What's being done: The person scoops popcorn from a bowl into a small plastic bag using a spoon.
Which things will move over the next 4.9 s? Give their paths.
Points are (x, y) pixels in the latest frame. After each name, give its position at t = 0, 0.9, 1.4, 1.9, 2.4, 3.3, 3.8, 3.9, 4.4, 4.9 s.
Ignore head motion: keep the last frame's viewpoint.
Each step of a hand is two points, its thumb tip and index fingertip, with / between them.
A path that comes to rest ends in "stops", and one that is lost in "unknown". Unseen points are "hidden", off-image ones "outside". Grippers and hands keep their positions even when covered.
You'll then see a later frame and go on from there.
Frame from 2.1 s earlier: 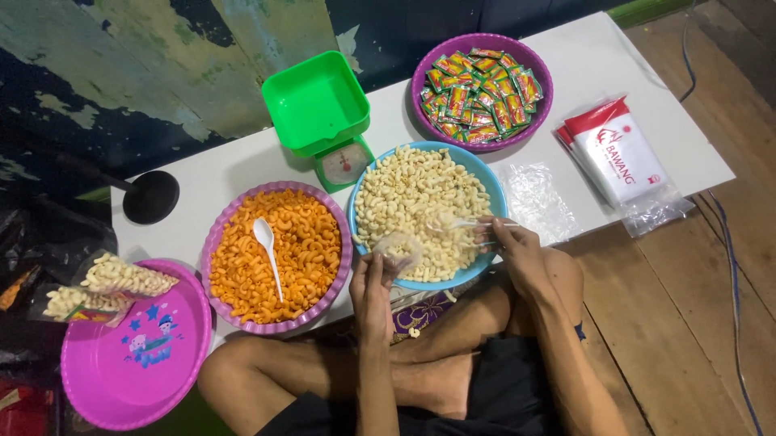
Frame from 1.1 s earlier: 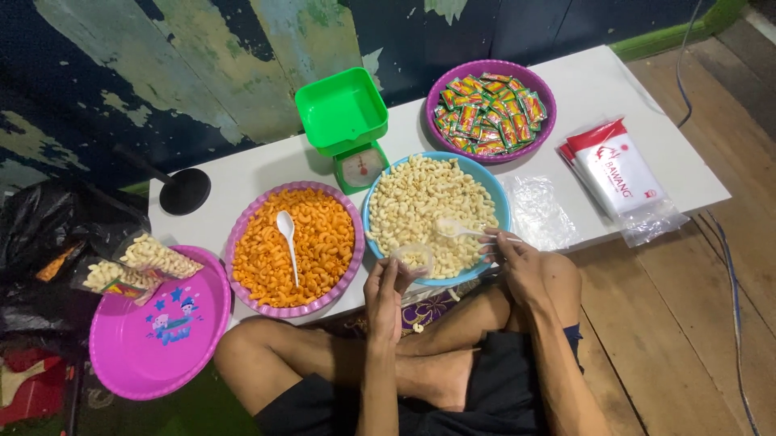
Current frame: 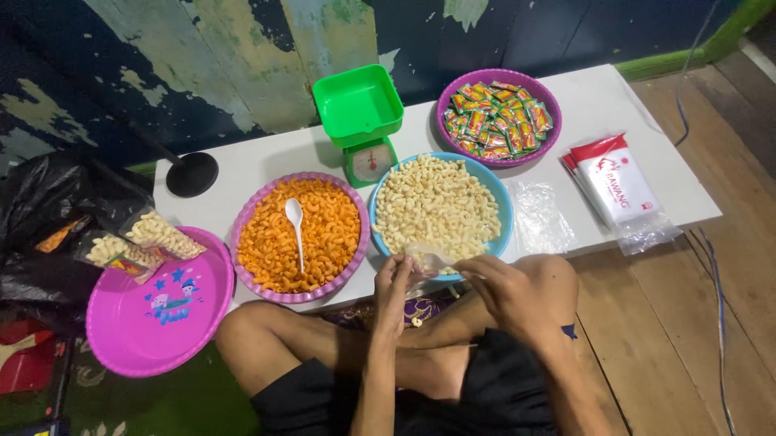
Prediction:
clear plastic spoon: (449, 263) (482, 235) (471, 239) (466, 238) (464, 240) (457, 262) stops
right hand: (465, 276)/(453, 266) (497, 225)/(492, 240) (498, 230)/(486, 244) (502, 235)/(489, 242) (502, 235)/(488, 242) (489, 253)/(475, 263) (492, 261)/(476, 269) (489, 262)/(472, 262) (486, 264)/(473, 262) (494, 264)/(481, 261)

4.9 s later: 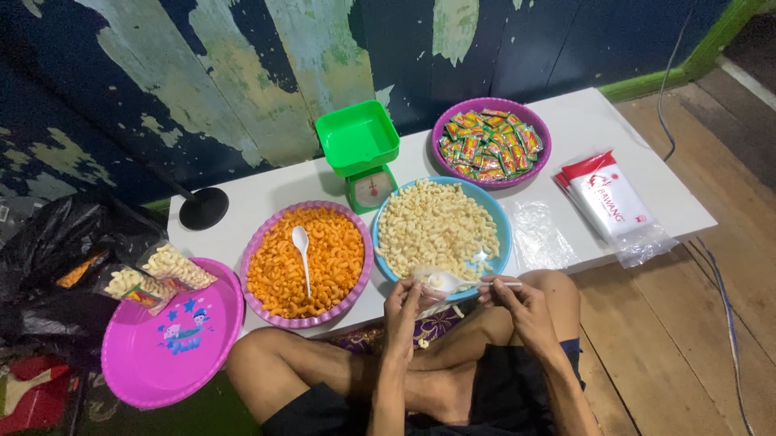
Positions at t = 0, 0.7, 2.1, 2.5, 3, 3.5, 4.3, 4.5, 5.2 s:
small clear plastic bag: (429, 285) (430, 284) (431, 280) (428, 267) (423, 266) (422, 271) (426, 278) (428, 276) (436, 282)
clear plastic spoon: (462, 282) (490, 254) (485, 260) (477, 260) (478, 252) (469, 252) (453, 273) (450, 268) (450, 282)
left hand: (418, 282)/(425, 285) (418, 285)/(423, 288) (419, 276)/(422, 283) (417, 266)/(417, 265) (405, 266)/(408, 261) (405, 267)/(411, 270) (412, 272)/(418, 272) (415, 276)/(422, 275) (425, 280)/(431, 280)
right hand: (496, 281)/(484, 279) (513, 282)/(509, 269) (496, 253)/(496, 266) (488, 254)/(480, 258) (501, 255)/(491, 254) (502, 252)/(494, 259) (481, 279)/(468, 270) (478, 287)/(468, 275) (474, 308)/(456, 289)

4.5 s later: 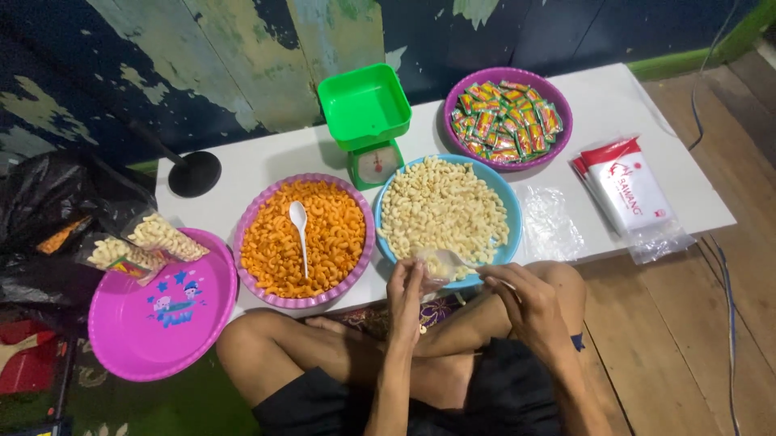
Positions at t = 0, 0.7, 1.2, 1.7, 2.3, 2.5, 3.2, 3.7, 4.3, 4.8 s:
clear plastic spoon: (461, 263) (458, 275) (460, 273) (472, 181) (469, 160) (467, 173) (474, 177) (432, 163) (470, 183) (458, 171)
right hand: (490, 285)/(480, 272) (482, 303)/(464, 283) (482, 291)/(473, 279) (502, 179)/(489, 177) (479, 148)/(465, 152) (481, 159)/(468, 162) (487, 157)/(471, 165) (439, 150)/(428, 156) (499, 171)/(486, 178) (472, 166)/(461, 168)

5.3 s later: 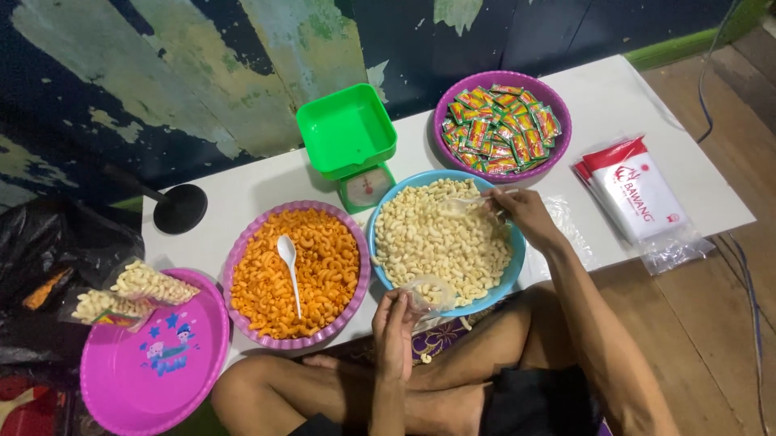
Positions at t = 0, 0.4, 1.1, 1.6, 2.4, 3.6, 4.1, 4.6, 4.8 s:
clear plastic spoon: (468, 202) (473, 215) (483, 230) (476, 247) (450, 312) (450, 314) (507, 269) (493, 267) (496, 273)
left hand: (405, 299)/(409, 296) (410, 304)/(412, 295) (413, 301)/(414, 294) (414, 302)/(417, 294) (429, 314)/(433, 305) (425, 313)/(431, 309) (419, 308)/(423, 304) stops
right hand: (497, 191)/(483, 199) (508, 208)/(490, 211) (523, 227)/(506, 226) (526, 243)/(506, 245) (471, 330)/(458, 315) (468, 339)/(456, 318) (533, 270)/(527, 265) (519, 272)/(504, 266) (527, 275)/(510, 270)

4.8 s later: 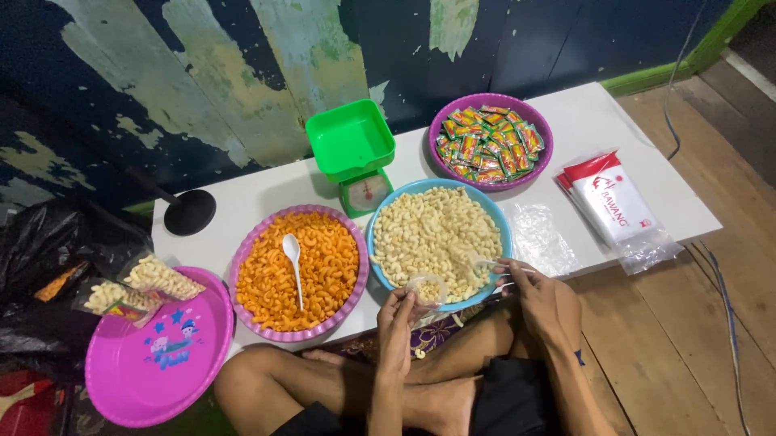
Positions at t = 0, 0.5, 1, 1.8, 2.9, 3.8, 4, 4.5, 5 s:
clear plastic spoon: (485, 264) (472, 262) (451, 283) (442, 297) (495, 257) (479, 254) (479, 254) (478, 255) (447, 288)
right hand: (513, 265)/(498, 262) (511, 268)/(496, 262) (484, 292)/(471, 286) (464, 318)/(452, 299) (523, 255)/(514, 253) (513, 258)/(497, 255) (516, 259)/(501, 256) (521, 262)/(504, 259) (465, 296)/(456, 291)

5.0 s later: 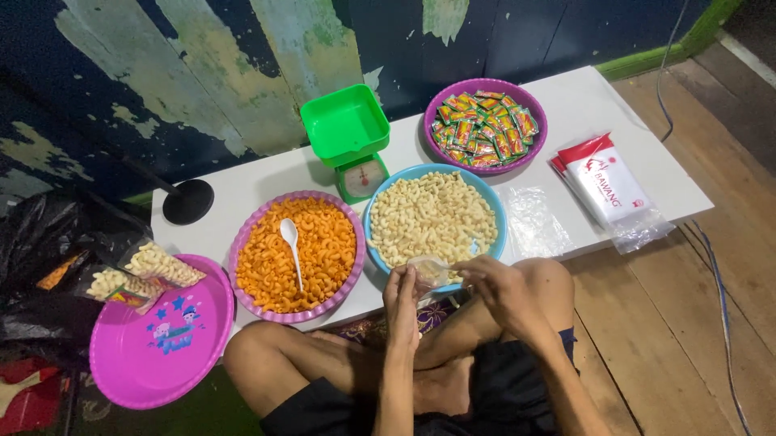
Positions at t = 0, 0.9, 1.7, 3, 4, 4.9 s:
clear plastic spoon: (444, 268) (444, 277) (442, 277) (443, 278) (471, 255) (470, 256)
right hand: (462, 275)/(453, 271) (465, 294)/(454, 278) (458, 296)/(451, 279) (464, 298)/(455, 284) (491, 246)/(479, 252) (496, 247)/(482, 265)

